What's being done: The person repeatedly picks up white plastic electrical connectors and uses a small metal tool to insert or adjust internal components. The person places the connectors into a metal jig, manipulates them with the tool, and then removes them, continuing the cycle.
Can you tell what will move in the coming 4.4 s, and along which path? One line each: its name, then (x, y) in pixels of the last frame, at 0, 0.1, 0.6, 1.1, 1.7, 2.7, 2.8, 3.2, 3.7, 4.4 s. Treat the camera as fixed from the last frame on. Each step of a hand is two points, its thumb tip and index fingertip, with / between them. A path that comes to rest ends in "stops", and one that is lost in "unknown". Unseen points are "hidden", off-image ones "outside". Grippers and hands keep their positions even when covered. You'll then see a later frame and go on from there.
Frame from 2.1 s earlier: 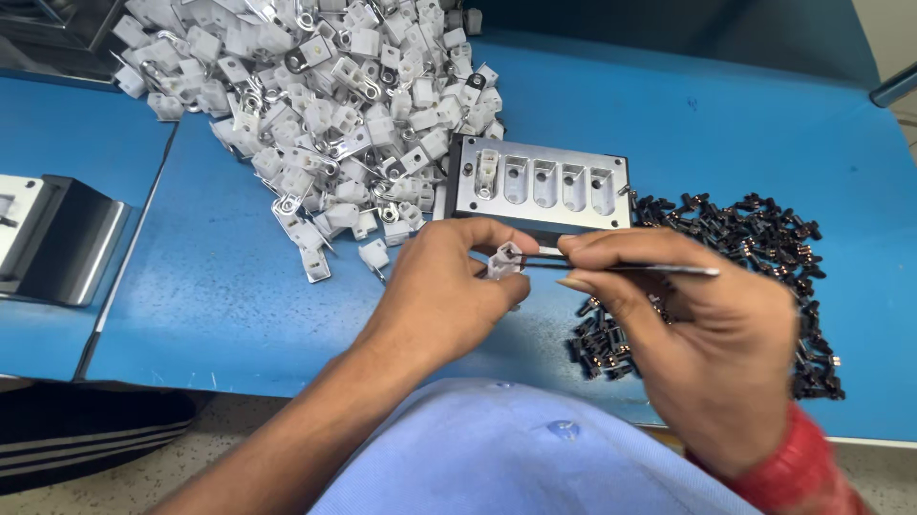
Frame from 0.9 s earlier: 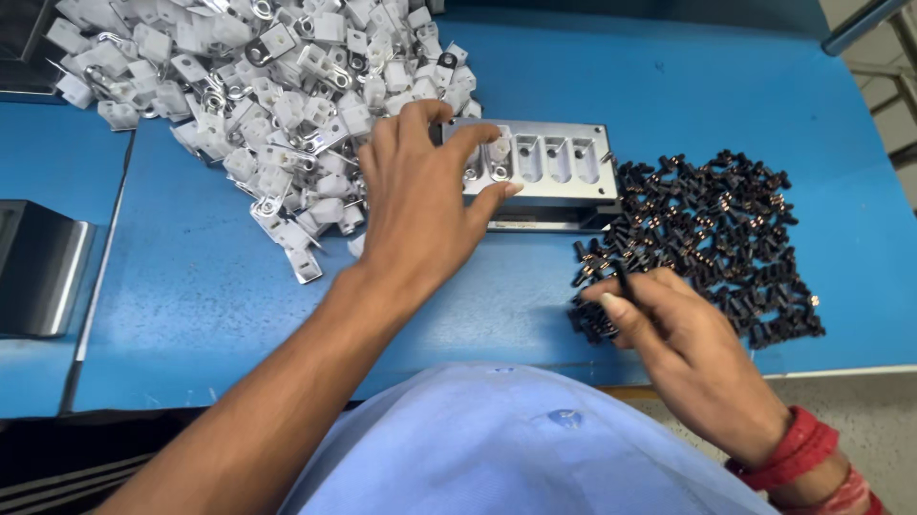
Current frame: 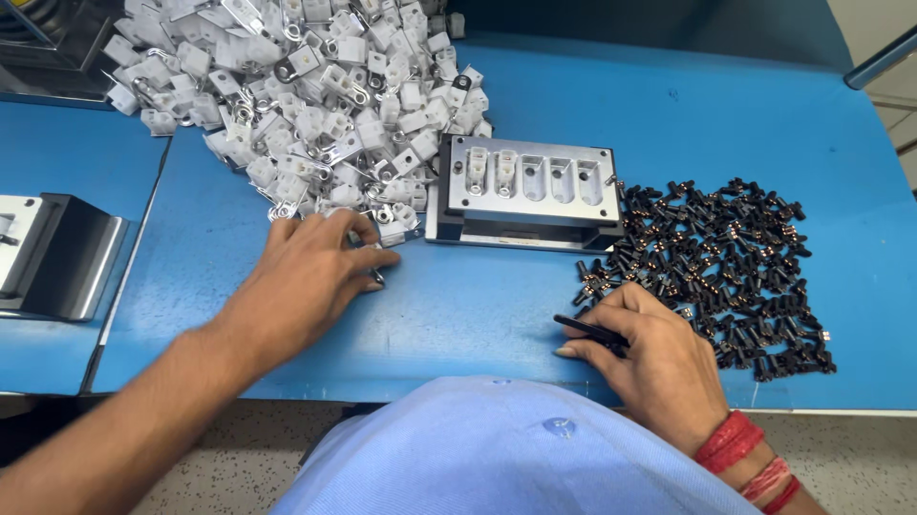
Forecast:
black metal tweezers: (595, 332) (590, 340) (533, 228) (558, 250) (590, 299) (530, 278) (602, 247) (582, 182) (652, 294) (617, 294)
white plastic connector: (374, 272) (375, 273) (365, 249) (427, 273) (508, 293) (446, 290) (440, 277) (540, 188) (529, 177) (529, 177)
small black insert with copper contacts: (570, 333) (558, 321) (465, 224) (473, 250) (519, 278) hidden hidden hidden hidden hidden
left hand: (380, 287)/(395, 259) (379, 298)/(386, 275) (438, 263)/(425, 225) (472, 279)/(481, 243) (556, 305)/(565, 258) (476, 312)/(484, 279) (458, 303)/(474, 265) (410, 250)/(412, 220) (407, 256)/(413, 225) (402, 267)/(411, 245)
right hand: (563, 352)/(580, 329) (562, 352)/(581, 334) (471, 243)/(481, 218) (492, 267)/(494, 241) (558, 291)/(540, 263) (497, 283)/(489, 254) (579, 259)/(562, 233) (534, 208)/(563, 175) (608, 303)/(617, 280) (561, 302)/(585, 301)

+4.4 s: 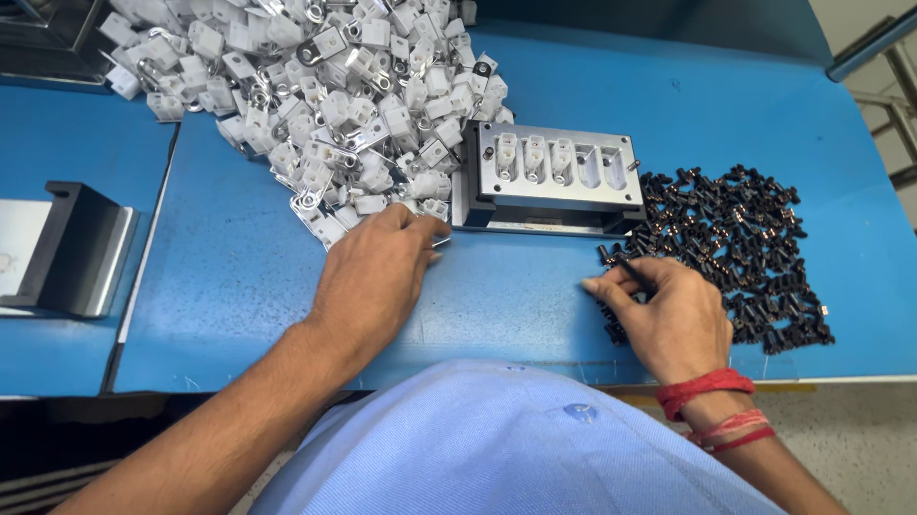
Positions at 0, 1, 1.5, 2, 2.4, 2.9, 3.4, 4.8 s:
black metal tweezers: (639, 278) (661, 240) (570, 252) (610, 271) (604, 254) (624, 152) (612, 270) (676, 242)
white plastic connector: (434, 240) (427, 286) (491, 272) (491, 272) (475, 279) (590, 156) (590, 167) (590, 167)
white plastic connector: hidden hidden hidden hidden hidden (416, 233) (424, 241) (495, 253)
left hand: (434, 257)/(440, 235) (449, 304)/(431, 275) (511, 289)/(504, 249) (507, 294)/(508, 265) (510, 310)/(504, 248) (419, 249)/(418, 212) (411, 242)/(407, 207) (511, 283)/(517, 237)
right hand: (585, 287)/(607, 285) (614, 251)/(623, 245) (523, 244)/(521, 254) (580, 274)/(574, 250) (582, 251)/(553, 230) (586, 181)/(607, 151) (572, 312)/(583, 287) (614, 255)/(606, 222)

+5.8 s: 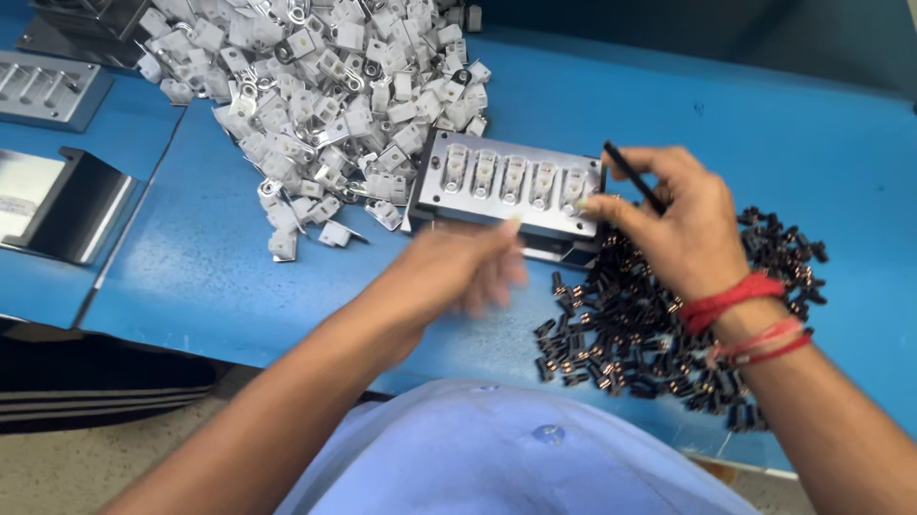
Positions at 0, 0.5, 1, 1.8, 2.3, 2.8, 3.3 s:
black metal tweezers: (636, 180) (643, 206) (583, 183) (544, 185) (591, 206) (561, 276) (513, 272)
five-slot metal jig plate: (512, 183) (404, 129) outside stops
white plastic connector: (513, 177) (220, 176) outside (4, 165) hidden hidden hidden
white plastic connector: (543, 183) (258, 180) outside outside stops
white plastic connector: (575, 190) (291, 183) outside outside stops
white plastic connector: hidden hidden hidden (348, 238) (316, 266) (299, 262) (344, 214)
left hand: (507, 229)/(509, 252) (351, 164)/(358, 145) outside unknown
right hand: (584, 216)/(610, 165) (575, 259)/(617, 179) (538, 246)/(605, 146) (502, 209)/(536, 175) (559, 222)/(580, 198) (530, 293)/(548, 279) (474, 293)/(482, 278)

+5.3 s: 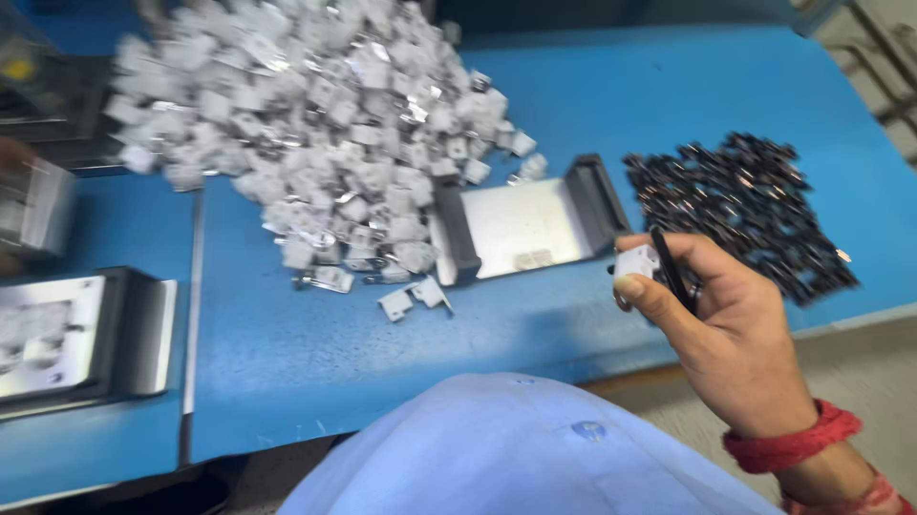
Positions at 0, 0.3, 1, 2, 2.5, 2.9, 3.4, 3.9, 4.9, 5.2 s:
black metal tweezers: (672, 272) (742, 275) (636, 203) (685, 298) (665, 277) (658, 293) (680, 243) (682, 268) (758, 232) (659, 265)
five-slot metal jig plate: hidden (444, 94) (499, 221) (531, 215) stops
white plastic connector: (635, 266) (709, 274) (589, 203) stops
white plastic connector: hidden hidden hidden (474, 159) (443, 152) (494, 218) (516, 305) (534, 287) (571, 217) (571, 217)
small black insert with copper contacts: hidden hidden hidden (647, 287) (626, 293) (607, 299) (586, 279) (543, 277) hidden hidden
right hand: (627, 292)/(625, 254) (700, 274)/(696, 252) (590, 228)/(595, 199) (643, 301)/(655, 284) (624, 291)/(626, 279) (622, 313)/(608, 296) (613, 289)/(603, 263) (650, 290)/(647, 262) (737, 225)/(708, 231) (634, 280)/(643, 256)

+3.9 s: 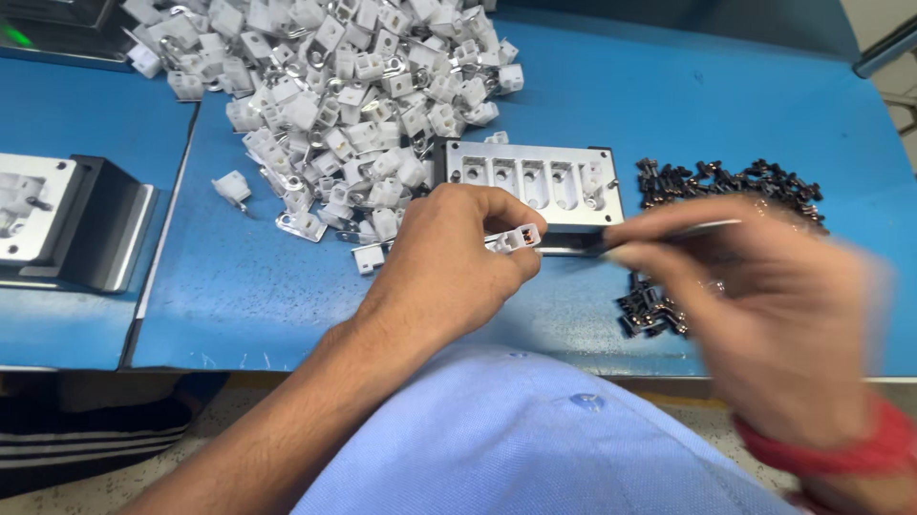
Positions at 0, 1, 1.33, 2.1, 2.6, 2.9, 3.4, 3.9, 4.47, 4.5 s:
black metal tweezers: (666, 236) (760, 228) (654, 256) (603, 183) (655, 270) (679, 246) (720, 208) (665, 246) (637, 226) (639, 225)
white plastic connector: (514, 239) (564, 177) stops
white plastic connector: (232, 189) (249, 189) (253, 190) (516, 224) (543, 241) (544, 247) (523, 161) (529, 171) stops
small black insert with copper contacts: hidden hidden hidden (548, 198) (547, 235) hidden hidden hidden hidden hidden
left hand: (527, 260)/(527, 231) (304, 137)/(261, 94) (278, 211)/(235, 181) (518, 249)/(536, 192) (546, 263)/(552, 229) (556, 269)/(560, 237) (536, 175)/(516, 135) (531, 183)/(519, 143) (381, 176)/(359, 130) (390, 186)/(369, 134)
right hand: (629, 255)/(632, 227) (739, 217)/(709, 222) (626, 267)/(641, 246) (552, 219)/(561, 200) (623, 296)/(614, 275) (621, 245)/(623, 210) (672, 215)/(675, 197) (648, 262)/(642, 240) (621, 238)/(635, 241) (621, 235)/(636, 239)

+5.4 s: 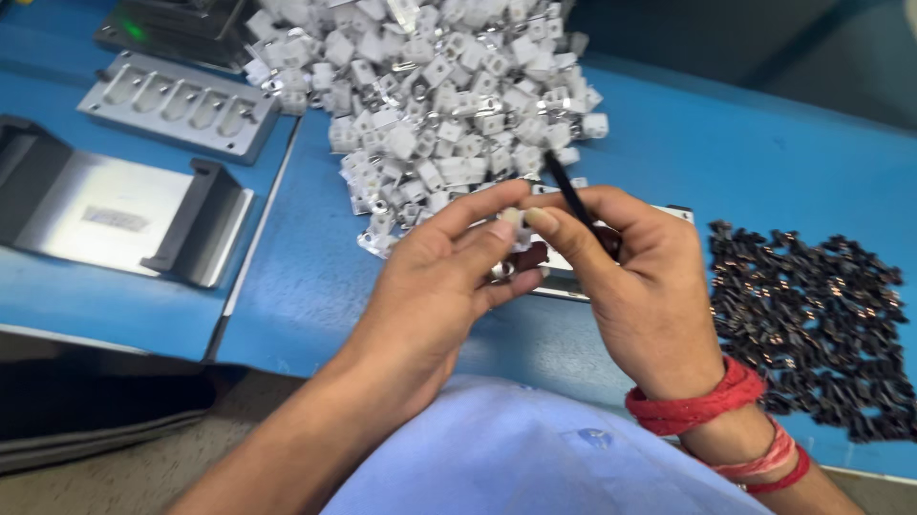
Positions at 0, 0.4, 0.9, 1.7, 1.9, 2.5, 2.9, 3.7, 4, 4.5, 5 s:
black metal tweezers: (579, 207) (642, 254) (724, 348) (766, 281) (700, 269) (824, 272) (839, 330) (726, 376) (793, 315) (700, 339) (754, 303)
white plastic connector: (513, 232) (570, 286) (613, 313) (600, 301) (579, 296) (563, 246) (574, 220) stops
white plastic connector: (579, 191) (579, 191) (579, 191) (579, 191) (579, 191) (579, 191) (594, 198) (633, 218) (650, 227) (616, 301) (604, 299)
small black insert with copper contacts: hidden hidden hidden hidden hidden hidden hidden hidden (709, 303) (627, 295) hidden
left hand: (506, 222)/(530, 196) (624, 354)/(598, 239) (636, 337)/(629, 303) (621, 320)/(617, 294) (591, 318)/(604, 278) (577, 268)/(555, 224) (587, 244)/(574, 201) (578, 184)/(575, 165) (661, 236)/(660, 208) (638, 321)/(635, 289) (606, 319)/(620, 282)
right hand: (541, 224)/(532, 212) (604, 286)/(597, 281) (695, 357)/(674, 335) (734, 280)/(790, 273) (662, 261)/(707, 255) (791, 263)/(829, 241) (806, 328)/(827, 294) (687, 383)/(688, 355) (724, 319)/(724, 298) (678, 345)/(673, 331) (709, 301)/(718, 267)

